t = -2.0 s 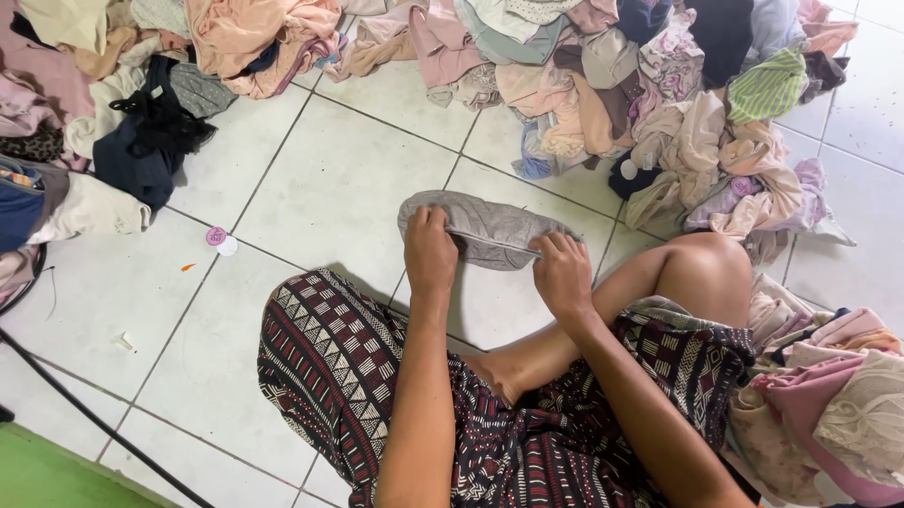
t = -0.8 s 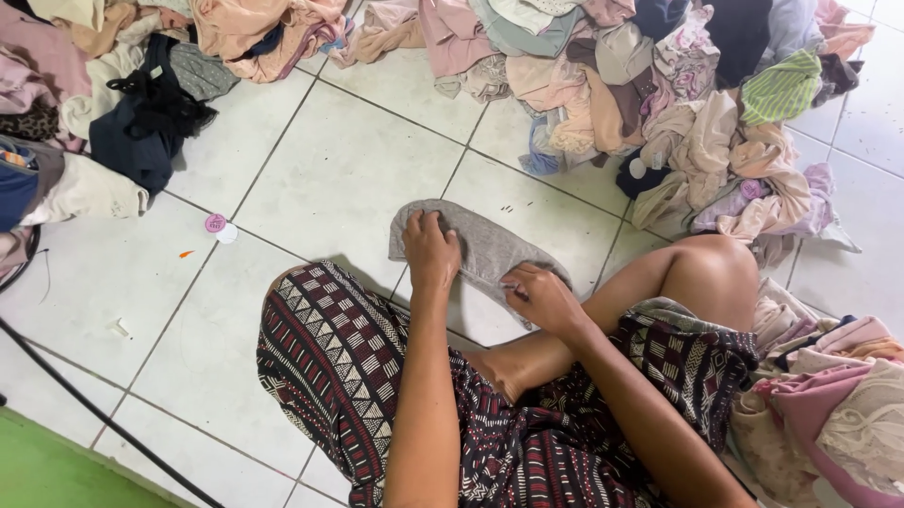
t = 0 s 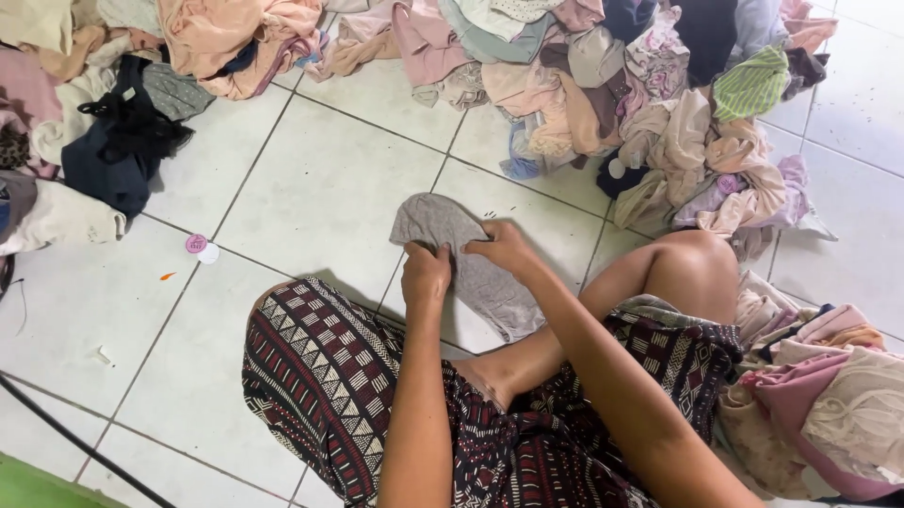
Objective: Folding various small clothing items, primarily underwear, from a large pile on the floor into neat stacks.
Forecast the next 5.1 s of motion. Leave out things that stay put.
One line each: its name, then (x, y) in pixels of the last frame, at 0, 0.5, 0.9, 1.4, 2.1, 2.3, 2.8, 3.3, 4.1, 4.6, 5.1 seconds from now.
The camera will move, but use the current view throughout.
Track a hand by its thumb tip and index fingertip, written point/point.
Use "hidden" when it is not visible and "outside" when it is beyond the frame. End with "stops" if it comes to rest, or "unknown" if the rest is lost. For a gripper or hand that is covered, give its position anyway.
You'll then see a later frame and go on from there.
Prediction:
gray underwear: (470, 262) (478, 260) (469, 198) (475, 229) (475, 237) (475, 237) (471, 231) (466, 278) (472, 276) (479, 269) (481, 264)
left hand: (443, 246)/(416, 250) (457, 224)/(426, 202) (459, 239)/(421, 198) (459, 255)/(450, 250) (451, 261)/(450, 269) (453, 258)/(441, 257) (478, 276)/(477, 268) (405, 270)/(386, 255) (438, 260)/(436, 259) (450, 236)/(459, 263) (478, 253)/(464, 258)
right hand: (465, 246)/(472, 243) (489, 227)/(486, 222) (500, 242)/(505, 235) (496, 264)/(502, 259) (513, 258)/(516, 256) (516, 258)/(518, 249) (494, 284)/(490, 255) (504, 307)/(494, 295) (503, 305)/(495, 293) (503, 293)/(500, 282) (482, 244)/(495, 238)

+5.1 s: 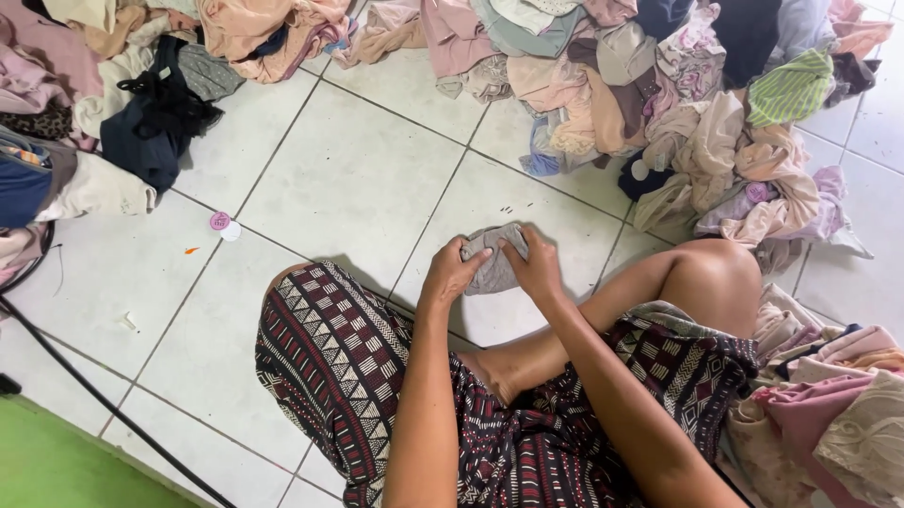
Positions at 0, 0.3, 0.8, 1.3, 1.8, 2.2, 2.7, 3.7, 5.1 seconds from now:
left hand: (492, 248)/(477, 253) (476, 239)/(465, 241) (476, 232)/(469, 233) (471, 238)/(456, 243) (461, 234)/(457, 241) (466, 236)/(460, 240) (471, 236)/(453, 240) (469, 237)/(456, 239) (468, 227)/(457, 236)
right hand: (497, 239)/(510, 235) (503, 235)/(519, 231) (517, 231)/(527, 251) (516, 236)/(529, 218) (479, 268)/(510, 220) (481, 271)/(512, 218) (520, 252)/(536, 232) (508, 252)/(521, 238) (505, 250)/(519, 243)

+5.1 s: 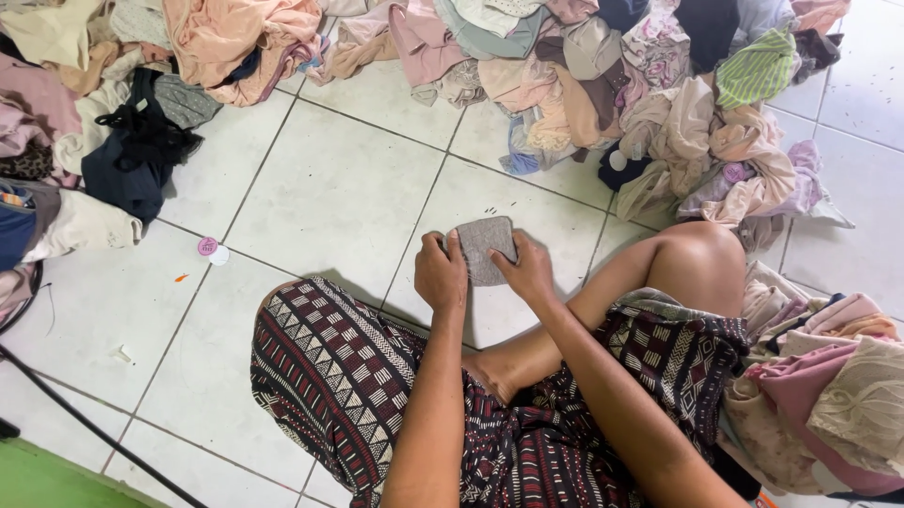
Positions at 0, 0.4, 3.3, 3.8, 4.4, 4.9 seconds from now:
gray underwear: (486, 250) (552, 263) (882, 405) stops
peach-beige underwear: (582, 111) (582, 111) (582, 111) (582, 111) (596, 103) (555, 153)
left hand: (451, 231)/(441, 241) (442, 230)/(443, 243) (444, 246)/(447, 249) (499, 210)/(503, 212) (603, 113)/(604, 118) unknown
right hand: (490, 251)/(504, 243) (555, 268)/(557, 256) outside (624, 507)/(584, 486) (579, 473)/(566, 464) (549, 396)/(548, 394)

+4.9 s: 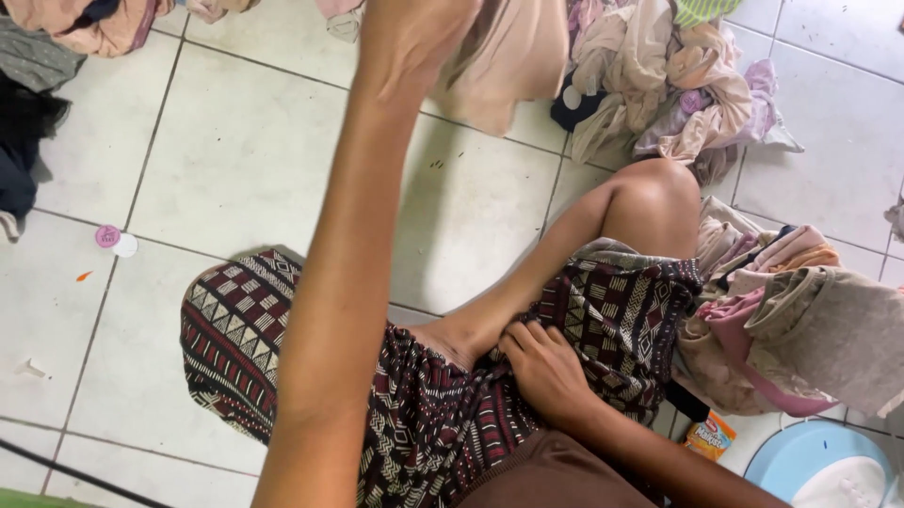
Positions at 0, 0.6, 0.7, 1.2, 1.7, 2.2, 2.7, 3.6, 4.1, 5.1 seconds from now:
peach-beige underwear: (496, 88) (419, 200) (428, 196) (420, 181) (464, 199) (424, 229) (417, 195) (413, 213) stops
right hand: (509, 351)/(508, 348) (445, 271)/(469, 216) (415, 254)/(449, 197) (513, 166)/(493, 147) (535, 165)/(537, 128) (631, 191)/(618, 178) (542, 119)/(528, 106) (514, 253)/(506, 238) (485, 258)/(491, 232) (439, 193)/(427, 168)

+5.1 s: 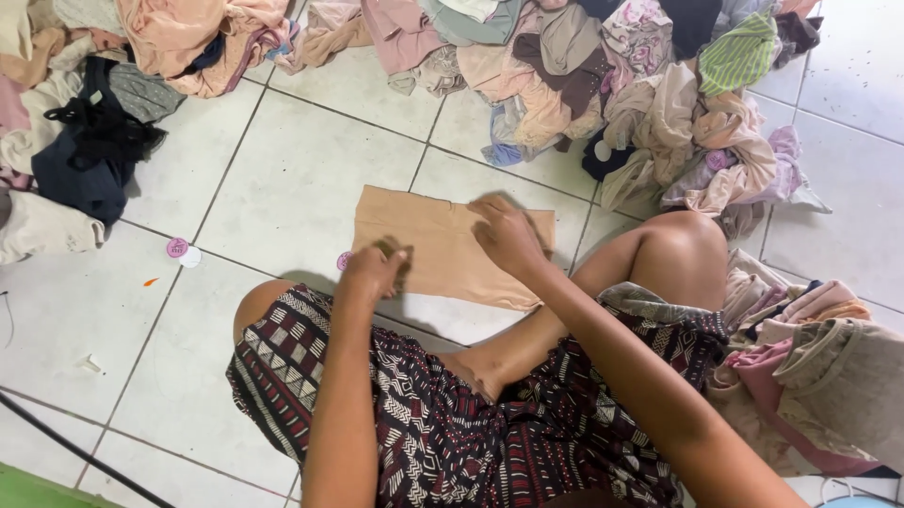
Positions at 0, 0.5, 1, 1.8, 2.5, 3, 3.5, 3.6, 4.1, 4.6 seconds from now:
peach-beige underwear: (449, 247) (449, 253) (456, 263) (463, 182) (463, 223) (463, 227) (461, 228) (461, 227) (461, 261) (459, 247)
left hand: (409, 259)/(392, 273) (414, 254)/(387, 245) (425, 222)/(405, 223) (431, 225)/(388, 173) (434, 259)/(415, 238) (436, 237)/(428, 240) (451, 268)/(435, 245) (451, 289)/(437, 252) (442, 281)/(430, 298) (409, 234)/(410, 242)
right hand: (475, 230)/(466, 207) (430, 241)/(441, 229) (459, 238)/(454, 220) (497, 219)/(499, 215) (494, 241)/(510, 228) (502, 230)/(502, 239) (501, 250)/(504, 219) (490, 281)/(488, 227) (493, 262)/(494, 266) (490, 221)/(496, 218)

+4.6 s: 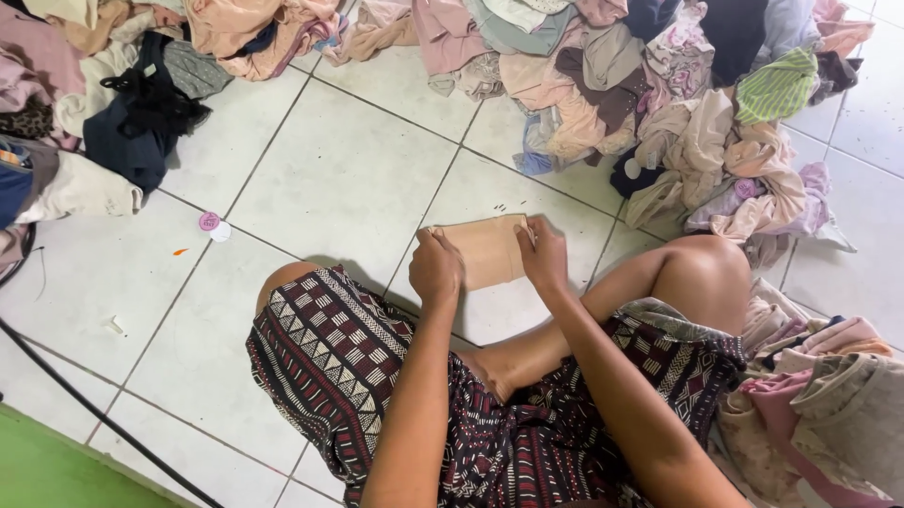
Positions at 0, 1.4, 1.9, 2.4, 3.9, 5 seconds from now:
peach-beige underwear: (483, 251) (493, 249) (494, 257) (497, 258) (643, 367) outside
left hand: (437, 232)/(436, 241) (479, 238)/(453, 213) (447, 227)/(418, 216) (473, 255)/(450, 251) (513, 280)/(528, 266) (484, 273)/(481, 266)
right hand: (516, 229)/(523, 226) (495, 254)/(528, 227) (503, 256)/(513, 251) (514, 245)/(512, 245) (644, 362)/(643, 349) (707, 502)/(699, 491)

